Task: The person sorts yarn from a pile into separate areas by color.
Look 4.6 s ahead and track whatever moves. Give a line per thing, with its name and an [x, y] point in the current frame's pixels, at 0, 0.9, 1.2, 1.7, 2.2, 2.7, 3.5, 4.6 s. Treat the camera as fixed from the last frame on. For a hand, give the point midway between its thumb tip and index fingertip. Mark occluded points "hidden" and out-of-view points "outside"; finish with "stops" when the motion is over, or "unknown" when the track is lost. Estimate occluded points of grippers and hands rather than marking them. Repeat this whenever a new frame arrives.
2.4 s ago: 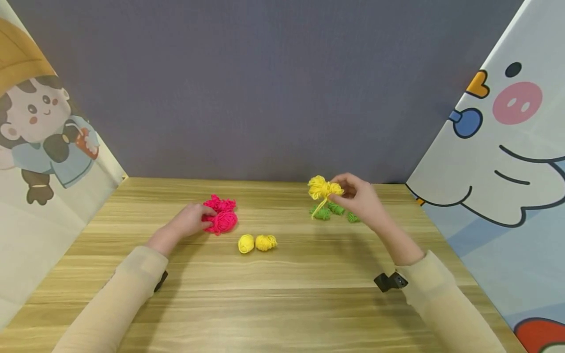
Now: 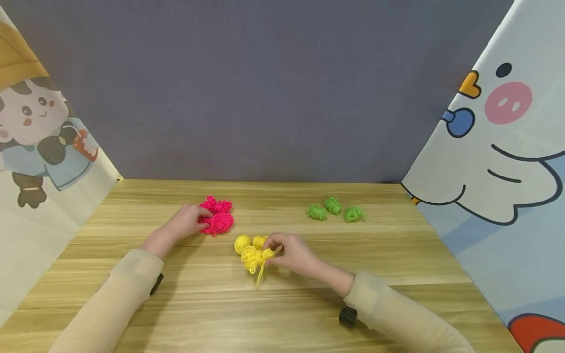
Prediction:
left hand: [211, 223] [211, 223] [211, 224] [211, 223] [214, 216] [224, 220] [239, 239] [251, 266]
right hand: [265, 260] [261, 265] [260, 266] [266, 261] [282, 249] [305, 231] [344, 209] [360, 206]

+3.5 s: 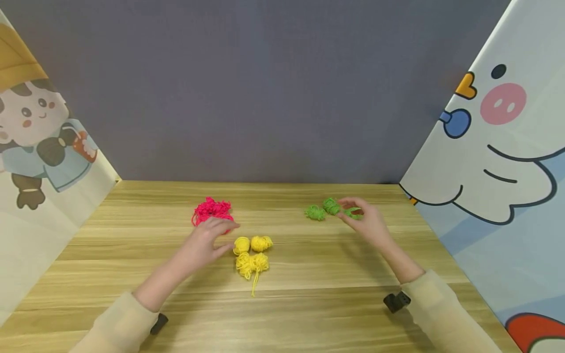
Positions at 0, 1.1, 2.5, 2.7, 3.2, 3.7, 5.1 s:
small green yarn ball: [352, 213] [352, 213] [350, 214] [350, 215] [349, 214] [350, 216] [339, 221]
left hand: [238, 239] [249, 266] [249, 265] [248, 264] stops
right hand: [342, 209] [358, 206] [351, 212] [351, 213] [352, 214] [352, 215] [340, 221]

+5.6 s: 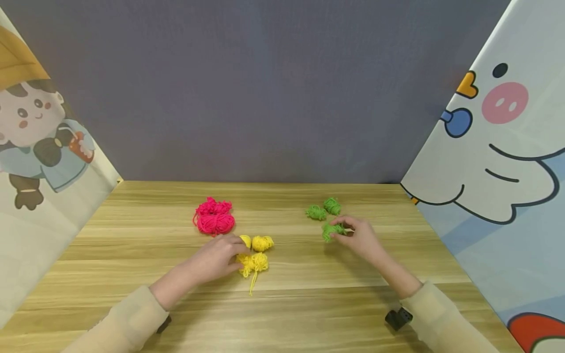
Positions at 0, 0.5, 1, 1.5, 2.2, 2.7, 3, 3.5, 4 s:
small green yarn ball: [332, 231] [323, 247] [317, 256] stops
right hand: [333, 232] [323, 247] [317, 257] [316, 258] [319, 251] [325, 236] [330, 226] [330, 215] [323, 210]

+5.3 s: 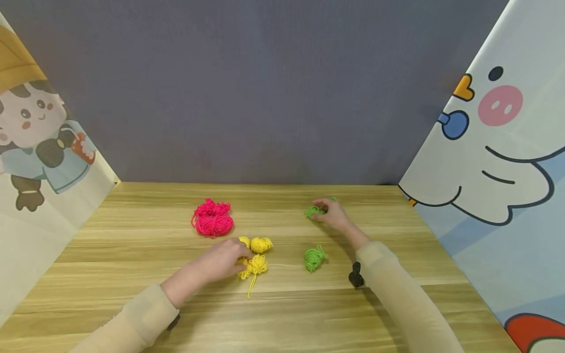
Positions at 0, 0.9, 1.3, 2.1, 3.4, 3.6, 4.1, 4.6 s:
small green yarn ball: [313, 212] [315, 212] [320, 213] [334, 224] [339, 253] [338, 256] stops
right hand: [315, 210] [315, 213] [319, 214] [333, 225] [339, 257] [338, 261] [335, 261] [333, 259]

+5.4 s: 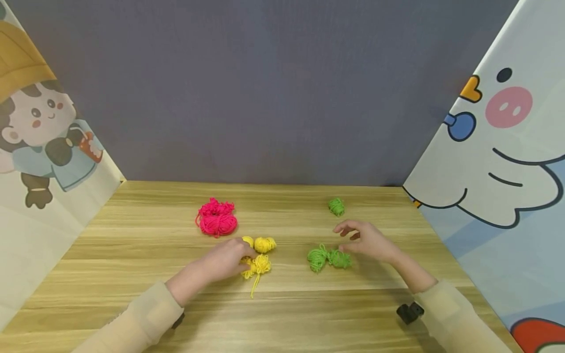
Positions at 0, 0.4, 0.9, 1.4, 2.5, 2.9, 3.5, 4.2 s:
right hand: [340, 242] [341, 231] [344, 215] [345, 204] [342, 199] [342, 201] [338, 204] [337, 206]

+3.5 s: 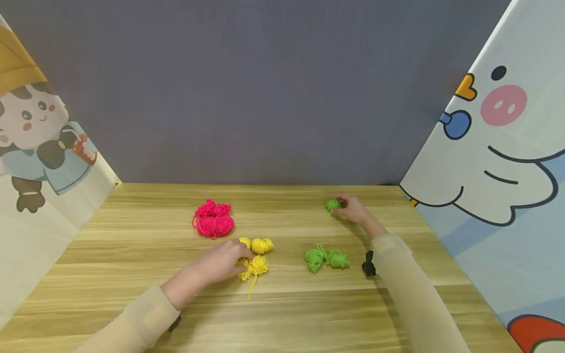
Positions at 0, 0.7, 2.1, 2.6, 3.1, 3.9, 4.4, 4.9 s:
small green yarn ball: [334, 205] [334, 205] [347, 203] [351, 205] [351, 217] [342, 253] [334, 268] hidden
right hand: [335, 204] [334, 205] [346, 204] [351, 207] [352, 220] [342, 257] [334, 273] unknown

